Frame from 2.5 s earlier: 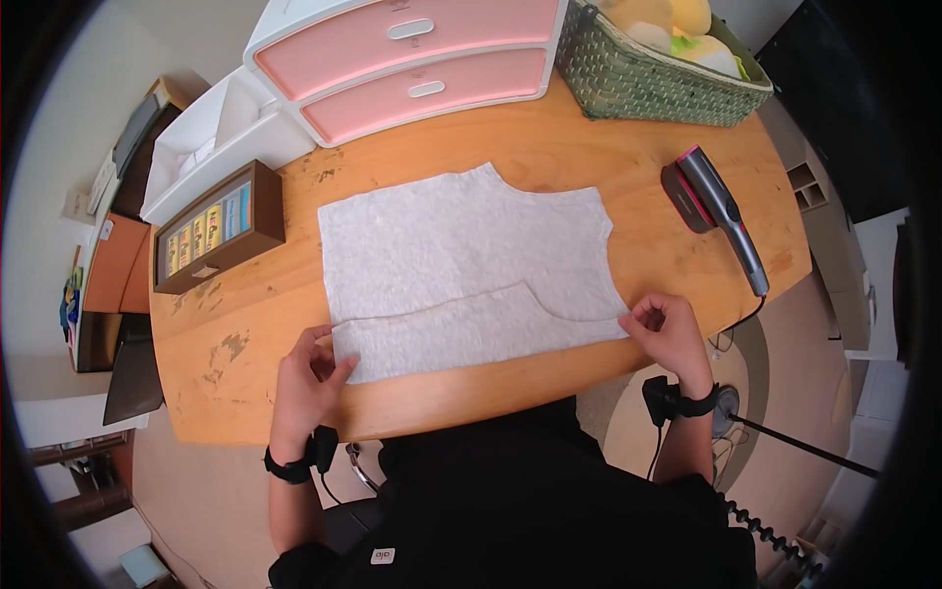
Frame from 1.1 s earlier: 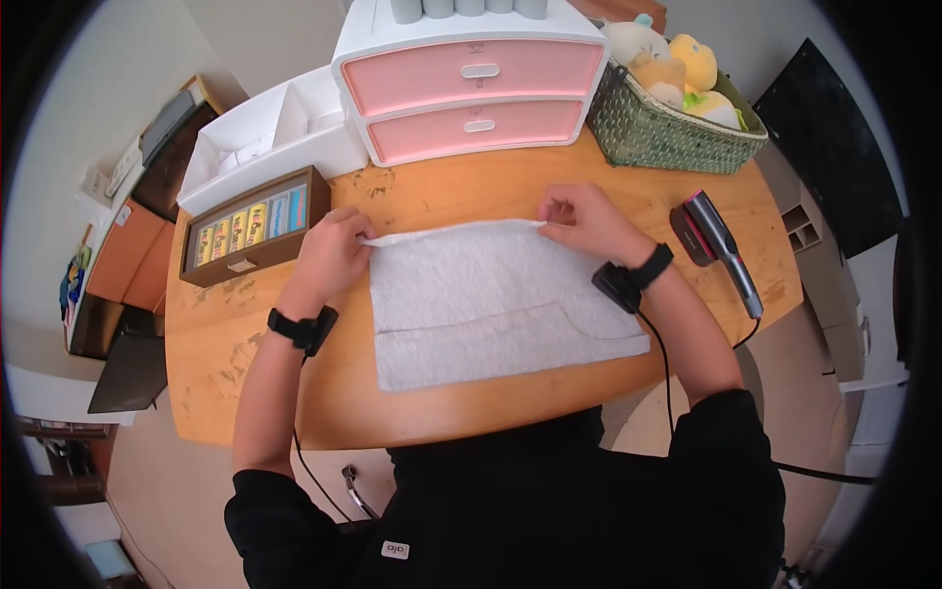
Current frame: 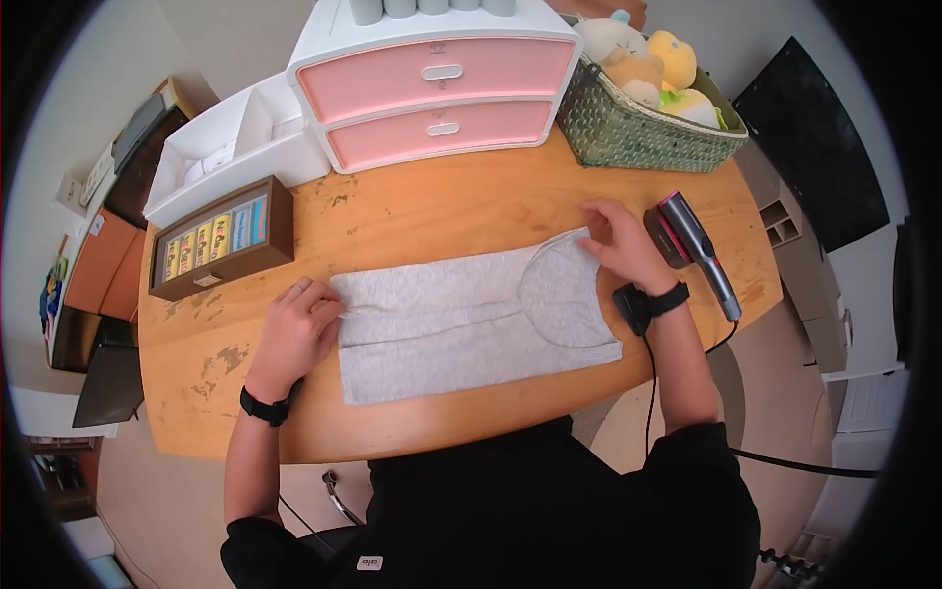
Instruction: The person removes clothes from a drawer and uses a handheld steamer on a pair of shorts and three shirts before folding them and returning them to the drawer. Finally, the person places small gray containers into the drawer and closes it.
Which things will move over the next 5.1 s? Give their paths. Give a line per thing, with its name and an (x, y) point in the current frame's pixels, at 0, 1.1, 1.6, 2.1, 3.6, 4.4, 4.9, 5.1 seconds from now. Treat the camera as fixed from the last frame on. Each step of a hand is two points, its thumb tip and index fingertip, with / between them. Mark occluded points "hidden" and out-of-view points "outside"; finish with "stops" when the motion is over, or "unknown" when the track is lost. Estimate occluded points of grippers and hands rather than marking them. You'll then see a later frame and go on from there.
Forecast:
light gray sleeveless shirt with burger print: (478, 320) (473, 321) (471, 322) (473, 314) (455, 320) (483, 358) (505, 342) (509, 314)
left hand: (332, 321)/(339, 314) (343, 324)/(340, 323) (335, 314)/(334, 296) (345, 276)/(338, 272) (319, 373)/(311, 379) (389, 459)/(414, 447) (429, 394)/(434, 393) (455, 275)/(462, 283)
right hand: (584, 238)/(587, 214) (529, 293)/(535, 284) (557, 249)/(563, 233) (582, 240)/(586, 232) (469, 442)/(462, 415) (527, 466)/(515, 458) (575, 415)/(564, 406) (569, 298)/(557, 303)

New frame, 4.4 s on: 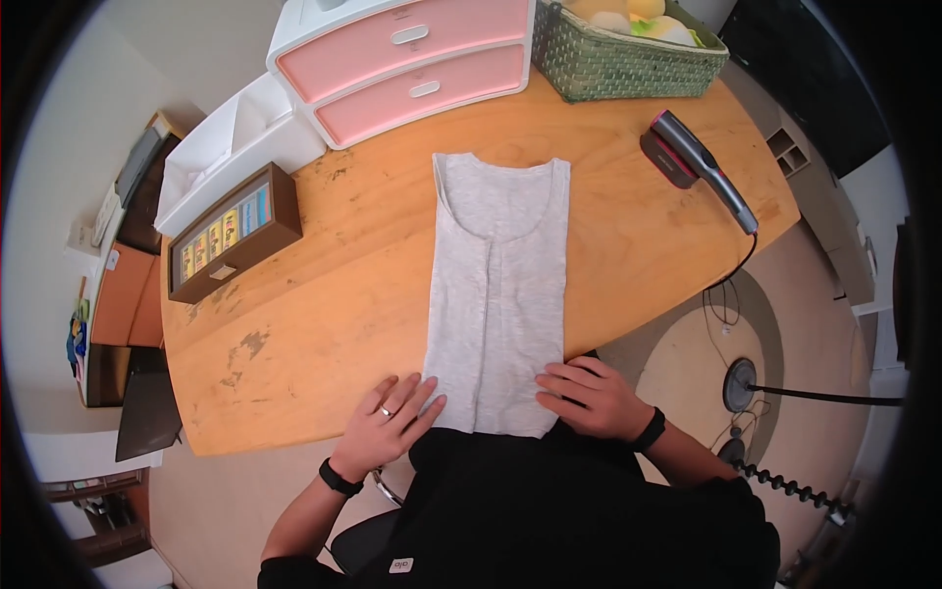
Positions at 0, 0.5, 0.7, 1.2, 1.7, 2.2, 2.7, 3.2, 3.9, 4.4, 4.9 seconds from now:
light gray sleeveless shirt with burger print: (497, 294) (515, 271) (516, 244) (512, 232) (510, 228) (503, 231) (501, 230) (496, 226) (502, 222) (508, 229) (502, 138)
left hand: (416, 416)/(440, 399) (447, 337)/(451, 335) (454, 213)/(464, 221) (450, 197)/(458, 206) (445, 197)/(454, 203) (432, 179)/(430, 171) (440, 186)/(455, 164) (448, 174)/(444, 166) (453, 160)/(438, 156) (459, 179)/(446, 170) (446, 122)/(422, 110)
right hand: (560, 406)/(545, 397) (601, 340)/(588, 331) (574, 221)/(563, 229) (570, 188)/(568, 208) (569, 185)/(569, 203) (504, 178)/(502, 148) (476, 187)/(472, 174) (475, 182)/(471, 171) (495, 157)/(510, 126) (548, 183)/(557, 169) (560, 118)/(575, 102)

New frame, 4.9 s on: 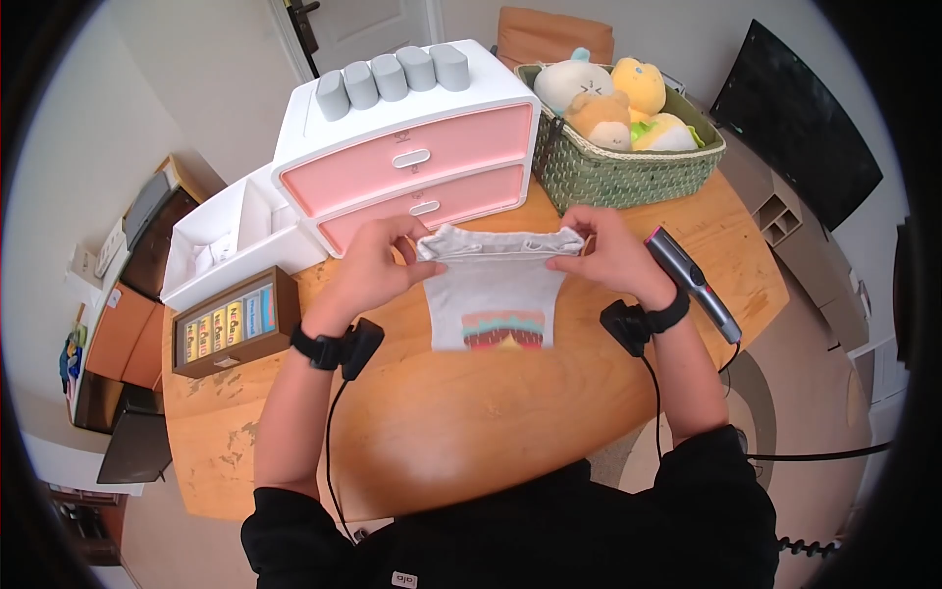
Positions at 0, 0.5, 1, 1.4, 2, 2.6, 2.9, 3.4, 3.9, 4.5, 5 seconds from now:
light gray sleeveless shirt with burger print: (495, 287) (480, 386) (481, 390) (479, 391) (470, 415) (457, 411) (459, 410) (478, 391) (477, 407) (475, 412) (470, 413)
pink plastic drawer: (425, 208) (425, 208) (425, 208) (425, 208) (425, 208) (425, 208) (425, 208) (425, 208) (425, 208) (420, 211) (426, 303)
left hand: (442, 268)/(420, 254) (415, 457)/(427, 446) (437, 363)/(418, 356) (421, 441)/(403, 437) (430, 451)/(418, 448) (421, 451)/(412, 449) (422, 445)/(409, 446) (423, 445)/(415, 444) (434, 449)/(419, 451) stops
right hand: (552, 265)/(567, 246) (540, 458)/(534, 444) (529, 354)/(540, 349) (540, 365)/(549, 357) (433, 419)/(423, 414) (419, 419)/(417, 406) (414, 372)/(421, 354) (540, 422)/(553, 427) (544, 424)/(554, 429) (426, 199)/(425, 205) (452, 287)/(447, 296)

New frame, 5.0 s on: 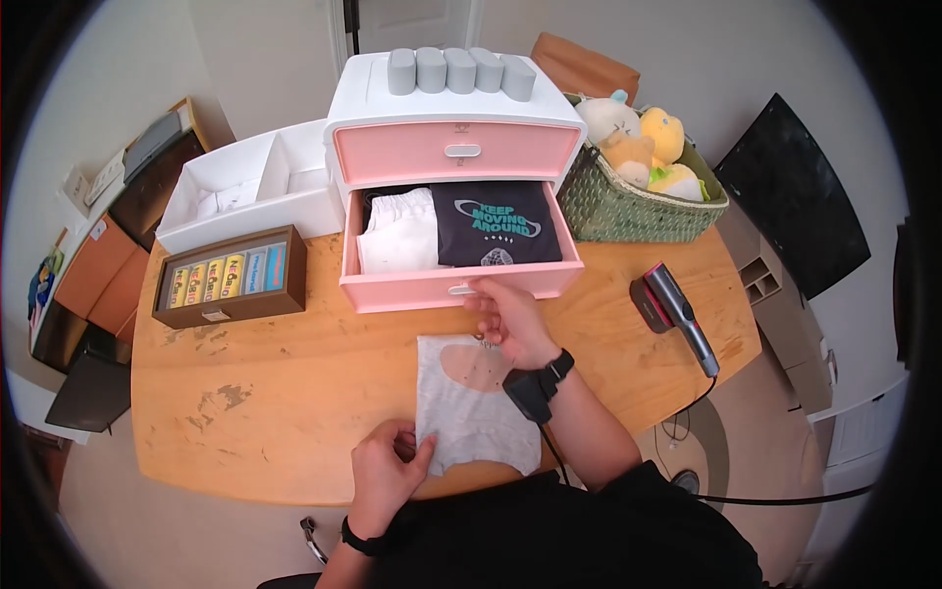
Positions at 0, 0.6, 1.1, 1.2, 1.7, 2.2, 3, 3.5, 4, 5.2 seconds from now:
light gray sleeveless shirt with burger print: (474, 405) (477, 399) (483, 407) (486, 414) (548, 336) (508, 242) (499, 247) (499, 236) (509, 234) (498, 235)
left hand: (430, 438)/(414, 436) (433, 445)/(415, 443) (440, 454)/(437, 460) (431, 454)/(435, 457) (411, 327)/(446, 321) (457, 253)/(454, 252) (455, 197)/(443, 208) (445, 190)/(436, 186) (449, 223)/(434, 227) (460, 285)/(474, 212)
right hand: (479, 280)/(470, 288) (532, 394)/(547, 384) (525, 438)/(522, 442) (538, 433)/(529, 431) (646, 286)/(618, 280) (564, 231)/(550, 240) (539, 213)/(550, 220) (546, 189)/(547, 198) (544, 238)/(549, 226) (556, 285)/(523, 219)

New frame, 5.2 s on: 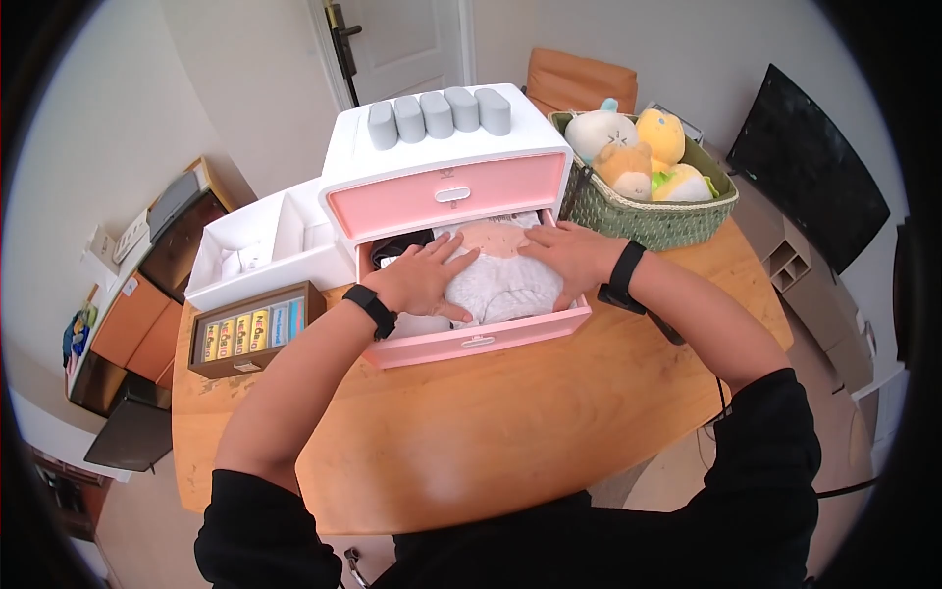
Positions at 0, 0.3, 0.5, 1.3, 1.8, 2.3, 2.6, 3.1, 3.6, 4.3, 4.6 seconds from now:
light gray sleeveless shirt with burger print: (497, 272) (505, 273) (506, 269) (429, 261) stops
pair of small gray containers: (478, 109) (478, 109) (478, 109) (474, 105) (499, 70) (396, 316) (406, 310) stops
three small gray containers: (409, 119) (409, 119) (409, 119) (409, 119) (409, 119) (409, 119) (409, 119) (409, 119) (409, 119) (395, 122) (354, 205)
left hand: (466, 324)/(474, 251) (458, 328)/(475, 241) (461, 324)/(470, 239) (373, 365)/(360, 324) (364, 351)/(354, 316) (372, 350)/(346, 290) (377, 343)/(366, 312) (375, 330)/(369, 307) (374, 328)/(373, 302) (375, 325)/(382, 308) (375, 325)/(381, 307)
right hand: (563, 313)/(523, 251) (514, 233)/(524, 214) (466, 128)/(477, 75) (460, 126)/(445, 91) (477, 88)/(466, 57) (405, 331)/(360, 312) (405, 309)/(389, 283) (399, 316)/(389, 299) (398, 303)/(398, 291) (367, 131)/(404, 114) (365, 230)/(332, 163)

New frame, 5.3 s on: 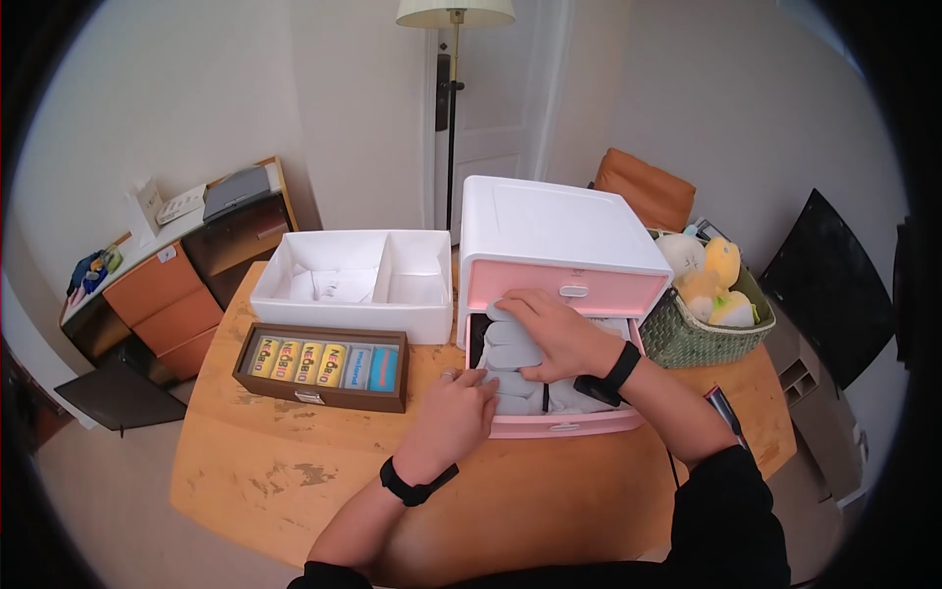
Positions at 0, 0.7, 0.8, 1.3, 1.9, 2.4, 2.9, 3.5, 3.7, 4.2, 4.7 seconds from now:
pink plastic drawer: (562, 426) (562, 426) (562, 426) (562, 426) (562, 426) (558, 415) (570, 371) (569, 366) (568, 361) (560, 336) (560, 332)
pair of small gray containers: (511, 395) (515, 398) (518, 398) (516, 395) (520, 395) (527, 380) (560, 333) (560, 333) (560, 333) hidden hidden
three small gray containers: (509, 336) (507, 345) (509, 346) (505, 341) (510, 338) (533, 327) (533, 327) hidden hidden hidden hidden
left hand: (493, 402)/(496, 385) (502, 413)/(496, 389) (508, 412)/(499, 375) (514, 429)/(504, 369) (512, 426)/(506, 363) (516, 402)/(503, 344) (515, 361)/(505, 315) (533, 357)/(525, 323) (520, 349)/(514, 342) (489, 322)/(463, 294) (486, 317)/(462, 309)
right hand: (526, 369)/(504, 308) (515, 376)/(510, 334) (517, 376)/(511, 339) (517, 370)/(520, 338) (526, 403)/(519, 353) (574, 419)/(584, 377) (622, 366)/(654, 342) (635, 359)/(653, 344) (634, 353)/(652, 350) (619, 325)/(632, 329) (622, 321)/(629, 330)

